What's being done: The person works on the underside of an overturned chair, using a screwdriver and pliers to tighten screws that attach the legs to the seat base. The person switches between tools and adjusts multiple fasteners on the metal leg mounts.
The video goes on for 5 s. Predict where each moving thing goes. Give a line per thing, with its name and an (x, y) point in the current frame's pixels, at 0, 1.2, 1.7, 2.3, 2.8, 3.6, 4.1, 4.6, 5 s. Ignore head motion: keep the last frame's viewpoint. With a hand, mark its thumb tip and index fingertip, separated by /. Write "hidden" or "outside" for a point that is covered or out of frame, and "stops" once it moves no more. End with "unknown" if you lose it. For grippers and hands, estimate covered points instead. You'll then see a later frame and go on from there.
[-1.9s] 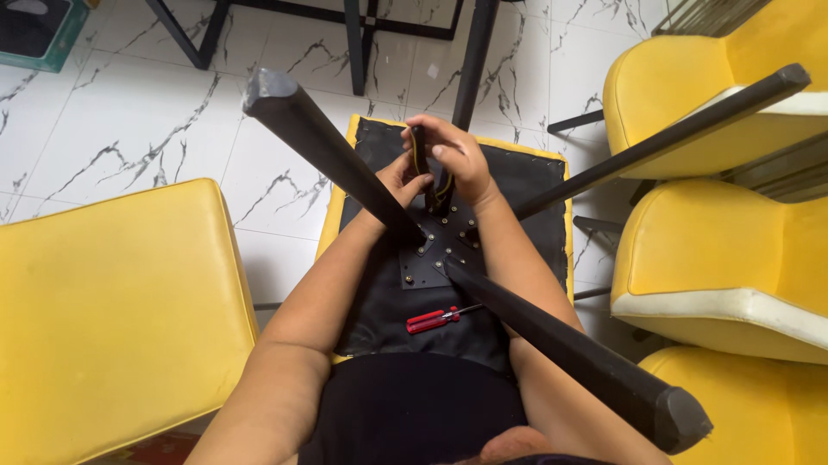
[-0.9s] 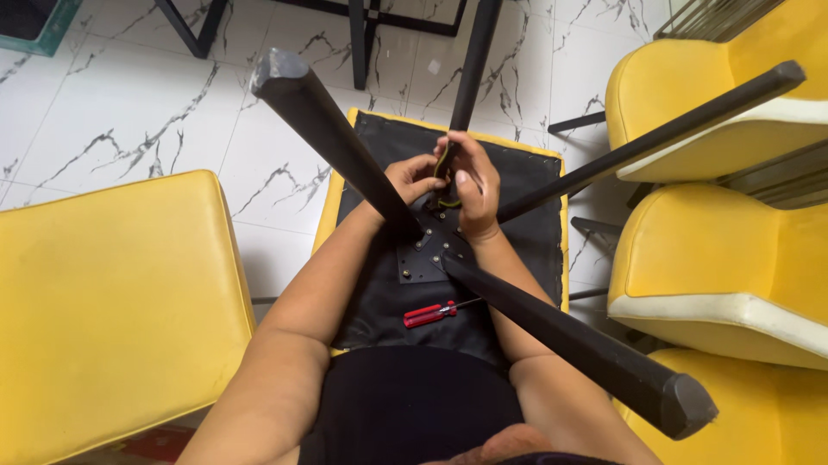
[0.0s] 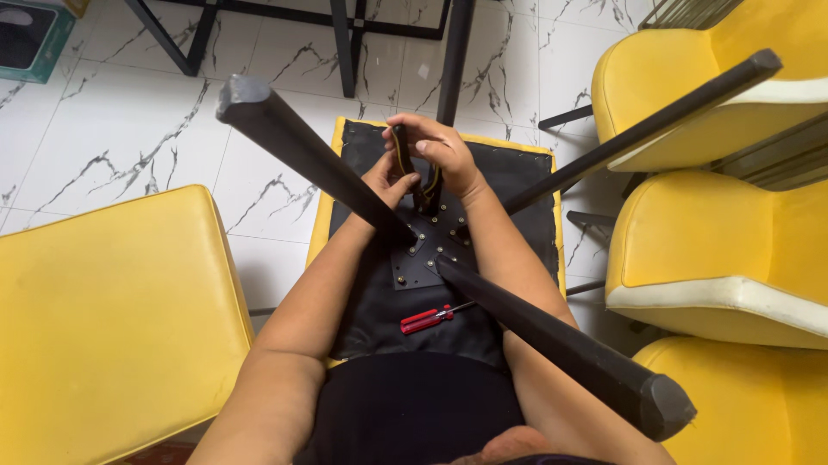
black and yellow pliers: (419, 181) (447, 182) (447, 187) (451, 187) (453, 191) (456, 196) (450, 194) stops
left hand: (416, 177)/(407, 147) (449, 191)/(447, 177) (445, 192)/(444, 179) (443, 195)/(445, 178) (444, 196)/(444, 179) (446, 200)/(447, 184) (440, 198)/(440, 181) (438, 192)/(438, 174) (442, 198)/(444, 179)
right hand: (424, 146)/(394, 122) (465, 152)/(452, 131) (477, 172)/(454, 133) (472, 174)/(442, 125) (479, 167)/(446, 144) (483, 184)/(458, 149) (474, 177)/(444, 148) (465, 158)/(433, 135) (471, 167)/(439, 141)

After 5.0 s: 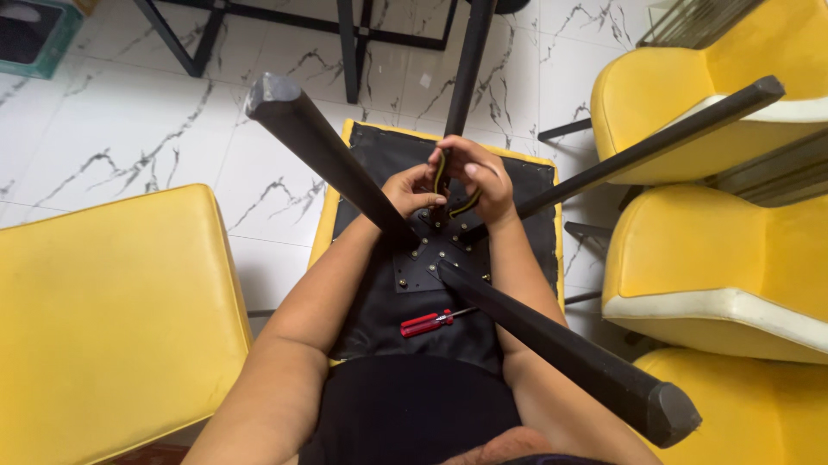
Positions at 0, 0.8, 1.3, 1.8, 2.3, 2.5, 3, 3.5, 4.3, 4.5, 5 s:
right hand: (472, 170)/(440, 144) (456, 174)/(449, 154) (463, 174)/(443, 152) (463, 177)/(444, 153) (457, 162)/(421, 154) (466, 152)/(431, 148) (481, 175)/(449, 156) (481, 184)/(446, 166) (476, 172)/(441, 157) (464, 150)/(427, 146) (472, 161)/(436, 151)

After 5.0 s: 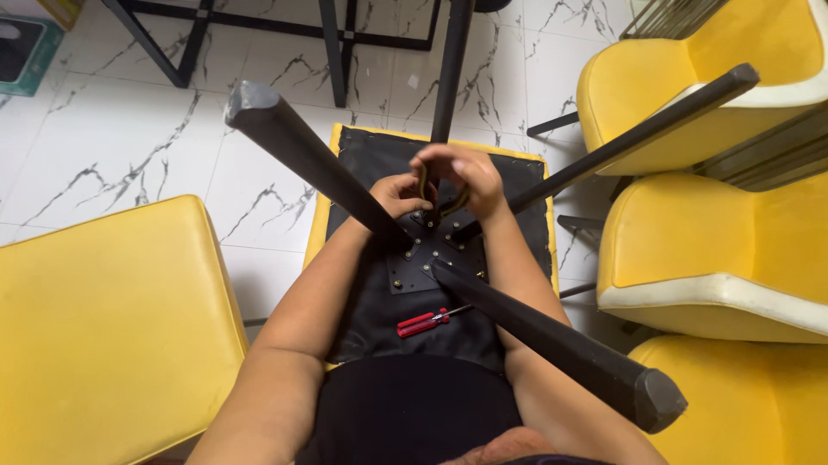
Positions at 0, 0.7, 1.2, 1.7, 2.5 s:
black and yellow pliers: (437, 199) (435, 197) (448, 208) (467, 191) (471, 189)
left hand: (429, 207)/(433, 192) (427, 204)/(430, 186) (435, 210)/(443, 198) (458, 193)/(465, 185) (414, 140)/(423, 126)
right hand: (462, 165)/(426, 155) (455, 156)/(417, 152) (479, 190)/(451, 168) (478, 188)/(462, 146) (498, 146)/(495, 142)

